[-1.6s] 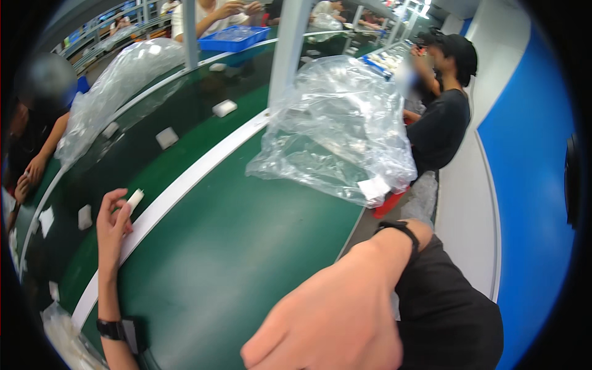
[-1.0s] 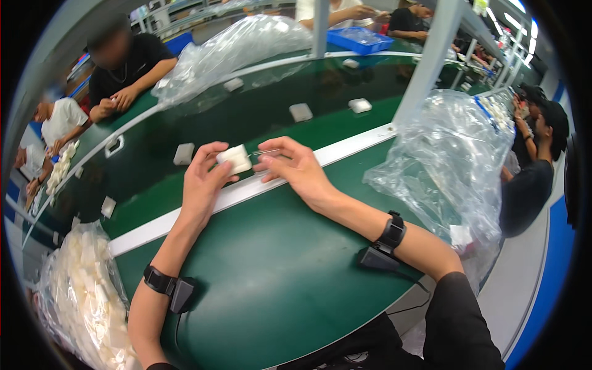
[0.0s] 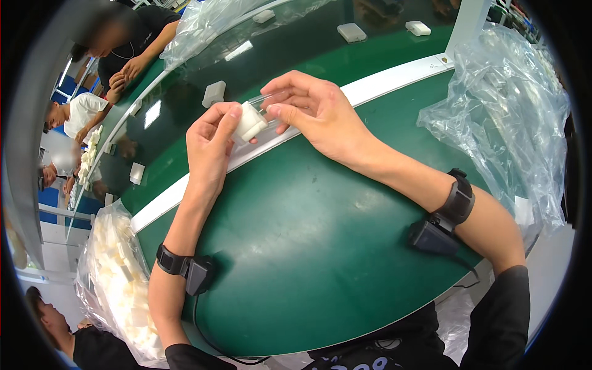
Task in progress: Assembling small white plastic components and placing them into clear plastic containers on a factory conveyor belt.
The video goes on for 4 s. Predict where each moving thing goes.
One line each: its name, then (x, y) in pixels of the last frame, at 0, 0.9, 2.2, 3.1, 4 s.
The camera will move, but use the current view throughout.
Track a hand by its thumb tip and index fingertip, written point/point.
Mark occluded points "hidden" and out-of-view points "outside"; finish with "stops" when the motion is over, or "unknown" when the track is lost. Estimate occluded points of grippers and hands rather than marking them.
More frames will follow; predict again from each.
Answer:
white charger plug: (248, 122) (262, 109) (273, 117) (272, 112) (281, 117)
clear plastic sleeve: (263, 110) (269, 108) (276, 116) (277, 112) (284, 116)
left hand: (235, 108)/(245, 110) (255, 122)/(250, 109) (257, 124)/(257, 115) (255, 117)/(253, 102) (265, 127)/(266, 115)
right hand: (271, 110)/(266, 97) (271, 116)/(267, 101) (283, 118)/(279, 111) (281, 116)/(274, 95) (285, 115)/(284, 109)

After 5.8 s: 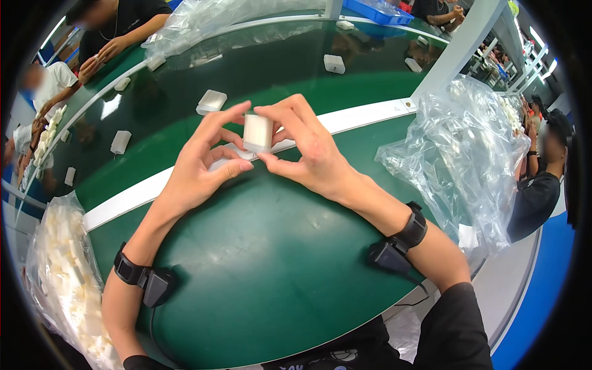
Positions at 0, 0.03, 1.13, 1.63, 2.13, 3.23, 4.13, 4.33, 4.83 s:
white charger plug: (257, 132) (255, 134) (235, 148) (171, 169) (196, 149) (136, 94) stops
clear plastic sleeve: (257, 132) (255, 134) (235, 148) (171, 169) (196, 149) (136, 94) stops
white charger plug: (120, 142) (120, 142) (120, 142) (120, 142) (120, 142) (174, 107) (176, 130) (182, 127) (184, 151)
left hand: (249, 168)/(250, 110) (251, 169)/(251, 110) (255, 171)/(249, 121) (256, 174)/(247, 134) (253, 163)/(250, 112) (193, 121)/(198, 103) (209, 134)/(212, 98) (219, 130)/(227, 101) (233, 129)/(240, 113)
right hand: (265, 160)/(253, 112) (265, 160)/(253, 112) (258, 171)/(251, 124) (264, 170)/(252, 127) (269, 160)/(259, 112) (265, 180)/(253, 156) (334, 151)/(345, 138) (442, 158)/(447, 158) (471, 146)/(470, 143)

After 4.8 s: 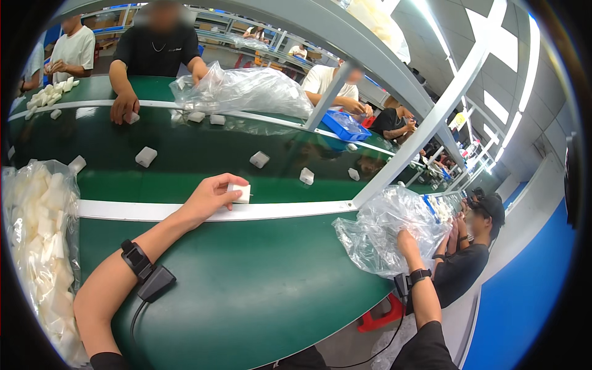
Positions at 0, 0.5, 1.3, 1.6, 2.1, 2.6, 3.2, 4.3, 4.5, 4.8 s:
white charger plug: (239, 193) (241, 192) (244, 196) (247, 197) (245, 198) (237, 193) (224, 180) (225, 189) (228, 182) (243, 186)
clear plastic sleeve: hidden hidden (287, 209) (322, 211) (319, 212) (316, 214) (251, 184) (247, 189) stops
left hand: (241, 194)/(245, 185) (240, 194)/(241, 184) (242, 198)/(244, 189) (243, 198)/(246, 188) (239, 197)/(241, 189) (232, 193)/(233, 186) (225, 181)/(225, 174) (231, 185)/(228, 184) (232, 177)/(231, 174) (236, 191)/(231, 184)
right hand: (399, 236)/(399, 234) (360, 234)/(370, 227) (287, 215)/(294, 206) (323, 220)/(326, 207) (397, 235)/(403, 229) (306, 221)/(309, 205) (252, 186)/(248, 176) (251, 192)/(247, 180) (251, 189)/(246, 179) (247, 193)/(244, 183)

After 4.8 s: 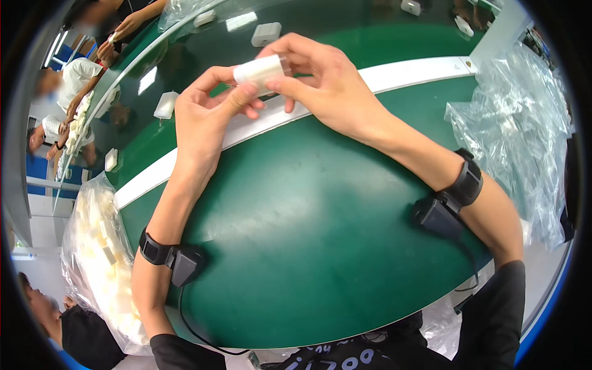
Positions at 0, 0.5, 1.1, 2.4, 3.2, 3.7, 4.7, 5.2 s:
white charger plug: (258, 73) (254, 62) (255, 74) (259, 72) (260, 81) (247, 79) (244, 75) (236, 72)
clear plastic sleeve: (267, 71) (261, 61) (261, 73) (263, 72) (262, 80) (247, 79) (244, 75) (236, 72)
left hand: (254, 85)/(249, 75) (238, 79)/(229, 51) (235, 83)/(239, 70) (238, 85)/(239, 74) (255, 110)/(258, 84) (254, 110)/(245, 75) (257, 114)/(243, 73) (263, 108)/(245, 90)
right hand: (264, 83)/(261, 66) (268, 82)/(259, 50) (265, 83)/(264, 72) (271, 84)/(266, 70) (268, 93)/(268, 72) (268, 112)/(262, 72) (269, 111)/(256, 58) (273, 107)/(260, 56)

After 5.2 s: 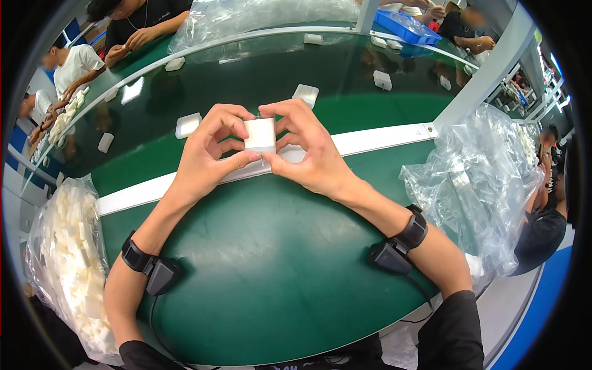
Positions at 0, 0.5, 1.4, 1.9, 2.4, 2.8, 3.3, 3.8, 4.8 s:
white charger plug: (260, 134) (248, 108) stops
clear plastic sleeve: (260, 134) (248, 108) stops
white charger plug: (189, 125) (189, 125) (244, 130) (235, 142) (232, 144) (227, 127) (218, 122) (247, 128) (269, 122)
clear plastic sleeve: hidden hidden hidden hidden hidden (319, 166) (269, 130) (266, 131) (273, 124)
left hand: (255, 156)/(244, 138) (225, 119)/(220, 92) (245, 124)/(246, 105) (241, 124)/(249, 116) (253, 139)/(256, 119) (254, 125)/(254, 113) (242, 130)/(243, 116) (238, 132)/(238, 120) (237, 124)/(239, 109)
right hand: (264, 157)/(263, 113) (280, 125)/(296, 84) (404, 184)/(413, 162) (469, 183)/(475, 173) (475, 194)/(481, 173) (330, 185)/(301, 157) (266, 138)/(260, 114) (269, 129)/(262, 117) (274, 125)/(267, 115)

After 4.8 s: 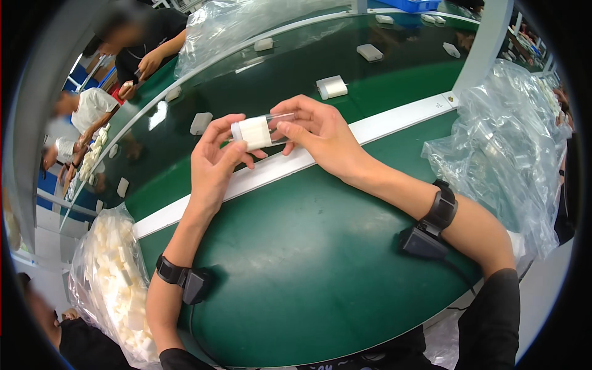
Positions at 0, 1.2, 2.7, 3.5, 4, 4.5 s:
white charger plug: (252, 133) (282, 138) (275, 152) (273, 136) (272, 141) (273, 143)
clear plastic sleeve: (278, 128) (285, 137) (279, 151) (276, 135) (276, 140) (276, 141)
left hand: (243, 135)/(244, 120) (267, 153)/(264, 128) (259, 150)/(261, 149) (255, 139)/(257, 127) (253, 145)/(258, 140) (255, 148)/(260, 143)
right hand: (278, 128)/(271, 120) (286, 140)/(284, 128) (280, 151)/(276, 141) (280, 140)/(275, 121) (277, 141)/(275, 128) (277, 140)/(273, 129)

